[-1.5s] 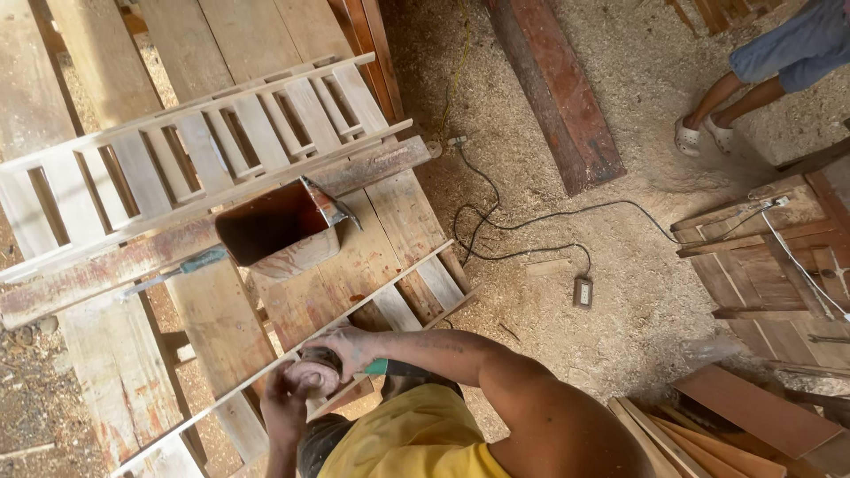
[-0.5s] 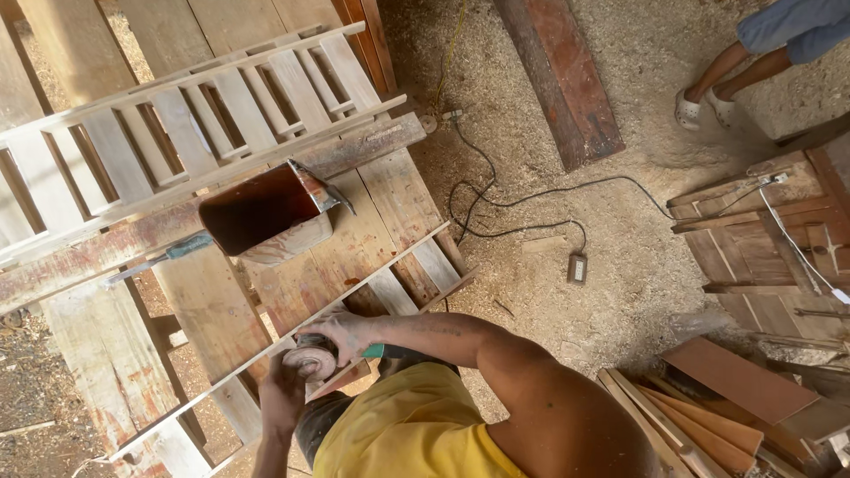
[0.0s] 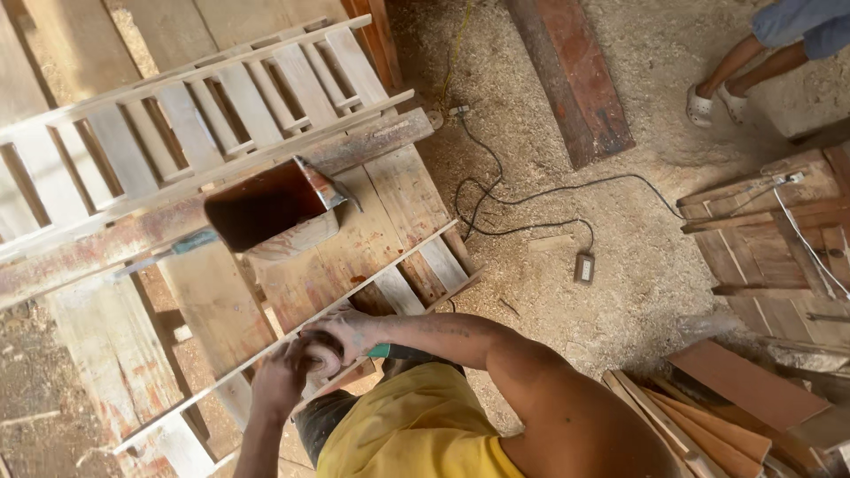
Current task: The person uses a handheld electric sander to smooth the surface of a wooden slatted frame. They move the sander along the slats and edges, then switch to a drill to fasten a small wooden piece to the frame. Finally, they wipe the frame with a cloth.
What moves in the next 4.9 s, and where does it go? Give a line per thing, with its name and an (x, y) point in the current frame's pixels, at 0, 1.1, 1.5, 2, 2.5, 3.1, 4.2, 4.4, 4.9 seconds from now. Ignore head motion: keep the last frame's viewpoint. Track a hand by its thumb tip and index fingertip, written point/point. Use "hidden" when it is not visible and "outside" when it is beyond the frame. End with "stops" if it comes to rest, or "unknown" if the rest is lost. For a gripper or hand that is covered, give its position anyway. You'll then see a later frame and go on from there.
green and grey electric disc sander: (337, 351) (349, 349) (351, 327) (344, 339) (343, 341) (347, 348) (336, 354) (348, 343) (341, 343)
left hand: (311, 358)/(308, 337) (282, 341)/(275, 348) (362, 330)/(334, 301) (305, 326)/(272, 322) (337, 326)/(293, 311) (323, 329)/(298, 328) (277, 330)/(280, 327) (299, 315)/(288, 323) (284, 327)/(276, 332)
right hand: (342, 363)/(300, 321) (344, 357)/(315, 307) (344, 350)/(322, 300) (322, 342)/(312, 301) (324, 357)/(310, 302) (317, 361)/(302, 319) (321, 353)/(306, 310) (324, 361)/(312, 312) (321, 357)/(304, 315)

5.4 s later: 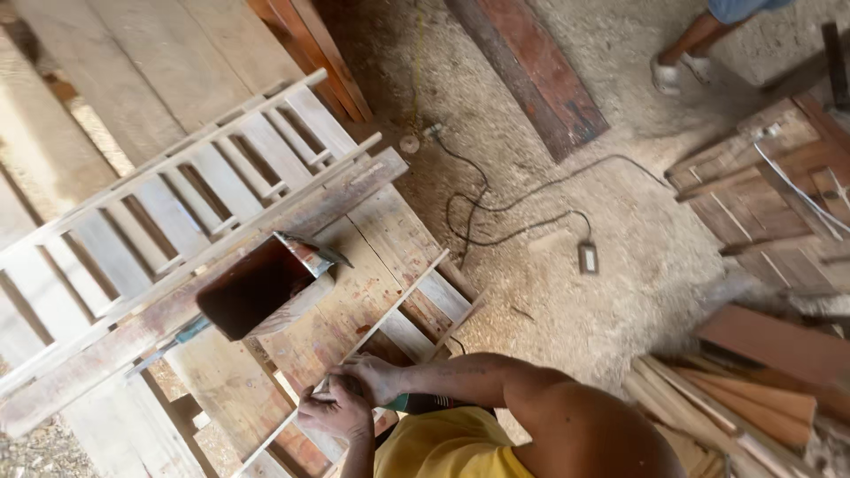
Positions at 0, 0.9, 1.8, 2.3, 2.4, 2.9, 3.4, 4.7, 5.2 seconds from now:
green and grey electric disc sander: (372, 397) (380, 407) (371, 362) (382, 337) (392, 338) (431, 330) (442, 361) (327, 462) (347, 431)
pale wooden slatted frame: (356, 388) (356, 388) (356, 388) (356, 388) (356, 388) (362, 389) (356, 390) outside outside
left hand: (330, 373)/(306, 387) (329, 370)/(311, 380) (331, 447)/(324, 448) outside outside (362, 450)/(342, 440) (380, 428)/(353, 416) (356, 431)/(317, 438) (386, 432)/(347, 427)
right hand: (352, 408)/(327, 372) (349, 407)/(332, 358) (400, 386)/(403, 353) (404, 361)/(406, 329) (410, 368)/(414, 337) (455, 374)/(459, 358) (472, 412)/(465, 395) outside/(380, 471) outside

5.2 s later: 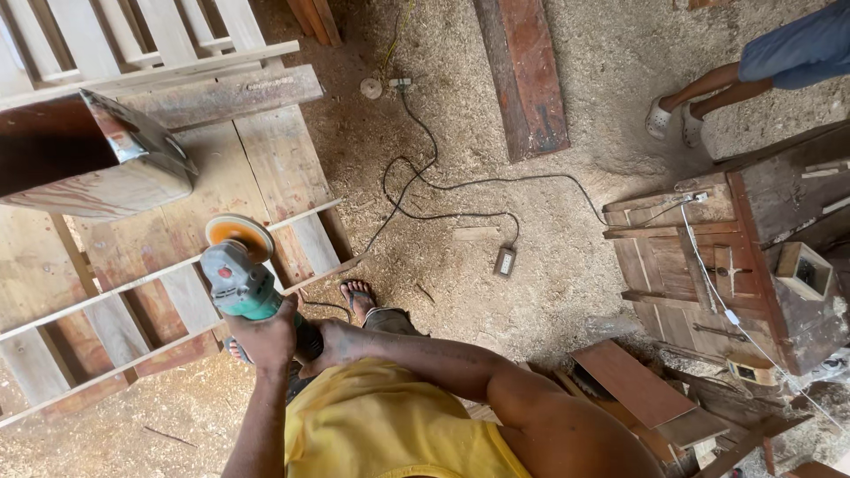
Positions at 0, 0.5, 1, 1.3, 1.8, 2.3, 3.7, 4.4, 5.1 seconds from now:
green and grey electric disc sander: (247, 287) (273, 276) (328, 271) (345, 263) (312, 280) (321, 277) (205, 355) (108, 406) (52, 416)
pale wooden slatted frame: (117, 332) (117, 332) (124, 281) (131, 273) (121, 280) (78, 304) outside outside (52, 336)
left hand: (290, 294)/(248, 282) (298, 297)/(257, 274) (331, 306)/(304, 277) (341, 297)/(318, 268) (316, 316)/(289, 286) (322, 314)/(295, 284) (219, 384)/(176, 368) (126, 441)/(76, 426) (100, 425)/(33, 428)
right hand: (310, 372)/(303, 345) (401, 271)/(401, 269) (373, 242)/(369, 231) (373, 241)/(369, 234) (368, 241)/(367, 235) (365, 241)/(365, 233) (338, 270)/(357, 227) (360, 253)/(378, 215) (374, 249)/(393, 222)

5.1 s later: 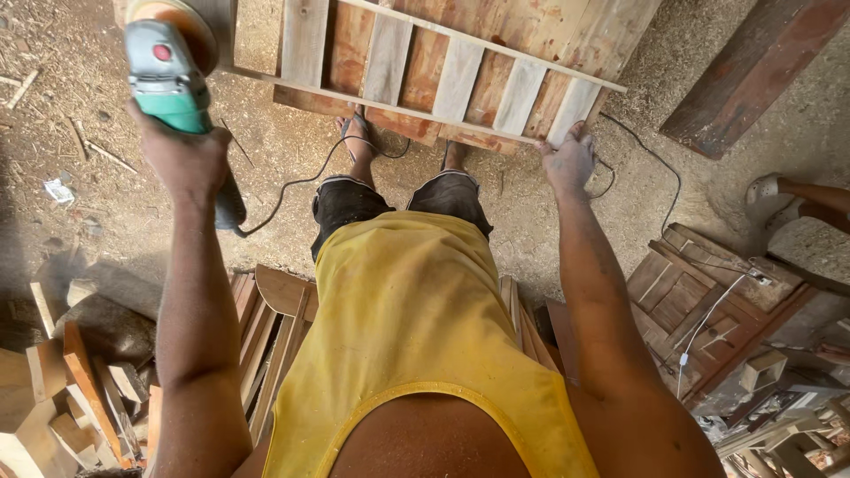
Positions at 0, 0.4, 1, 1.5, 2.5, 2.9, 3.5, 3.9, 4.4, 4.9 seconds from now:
green and grey electric disc sander: (170, 85) (454, 85) (579, 90) (515, 81) (259, 42) (122, 21) (146, 42) (144, 48) outside (148, 130)
pale wooden slatted frame: (386, 60) (344, 55) (353, 60) (353, 67) (341, 64) (353, 64) (365, 55) (363, 60) (368, 52) (358, 55)
left hand: (213, 131)/(148, 85) (446, 128)/(432, 74) (546, 113)/(559, 64) (484, 115)/(492, 66) (259, 98)/(218, 35) (149, 80)/(80, 25) (185, 108)/(119, 56) (174, 106)/(114, 57) (156, 64)/(86, 7) (179, 182)/(120, 143)
right hand: (540, 144)/(577, 131) (518, 141)/(564, 122) (531, 148)/(546, 131) (517, 145)/(559, 132) (510, 139)/(548, 128) (515, 138)/(550, 130) (517, 129)/(549, 124) (515, 128)/(547, 122) (517, 127)/(550, 120) (515, 129)/(543, 124)

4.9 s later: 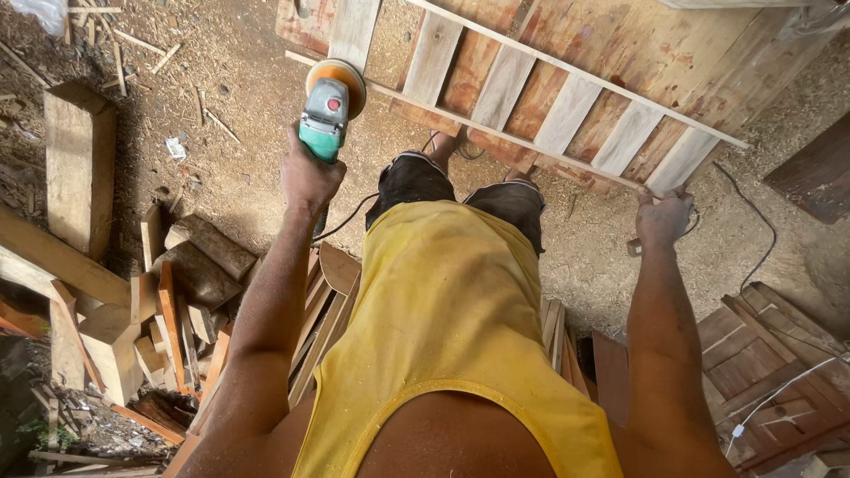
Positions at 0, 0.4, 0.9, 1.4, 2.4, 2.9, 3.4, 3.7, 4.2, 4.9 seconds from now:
green and grey electric disc sander: (324, 122) (316, 115) (352, 39) (392, 49) (428, 91) (468, 155) (506, 100) (489, 167) (562, 136) (575, 134)
left hand: (331, 170)/(301, 127) (326, 152)/(297, 109) (353, 82)/(314, 29) (387, 97)/(366, 45) (415, 124)/(401, 77) (452, 190)/(442, 139) (484, 137)/(477, 89) (465, 191)/(464, 149) (533, 162)/(539, 119) (541, 162)/(554, 119)

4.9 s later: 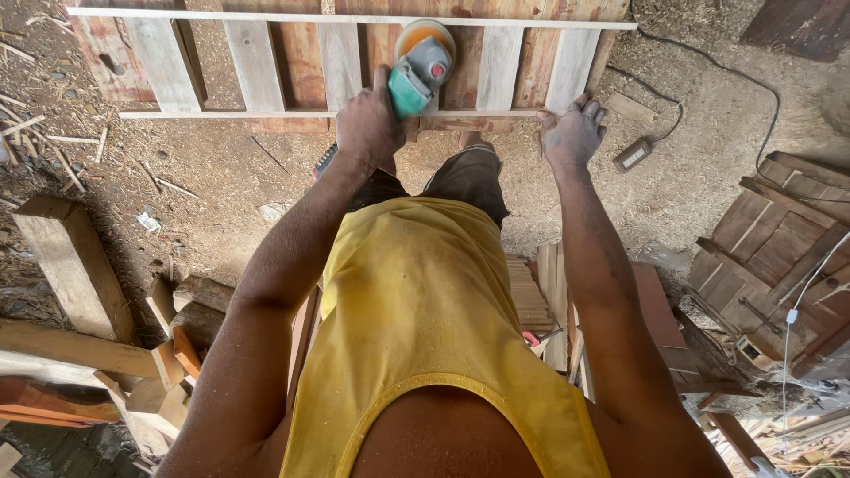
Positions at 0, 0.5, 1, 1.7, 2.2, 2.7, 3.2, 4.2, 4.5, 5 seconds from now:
green and grey electric disc sander: (416, 80) (410, 123) (446, 49) (420, 57) (458, 138) (509, 42) (518, 38) (497, 49) (490, 130) (454, 128)
pale wooden slatted frame: (340, 66) (340, 67) (289, 61) (281, 57) (275, 46) (275, 44) (281, 46) (286, 39) (274, 42) (261, 43)
left hand: (398, 123)/(385, 74) (398, 155)/(380, 108) (426, 98)/(416, 48) (411, 98)/(393, 58) (439, 172)/(434, 125) (489, 81)/(481, 30) (488, 74)/(490, 28) (471, 91)/(470, 48) (462, 161)/(466, 118) (436, 172)/(431, 125)
right hand: (541, 116)/(587, 102) (540, 117)/(591, 99) (550, 119)/(561, 95) (547, 112)/(551, 100) (551, 107)/(561, 92) (551, 104)/(554, 95) (552, 105)/(556, 98) (553, 108)/(555, 101) (548, 108)/(550, 99) (550, 103)/(552, 91)

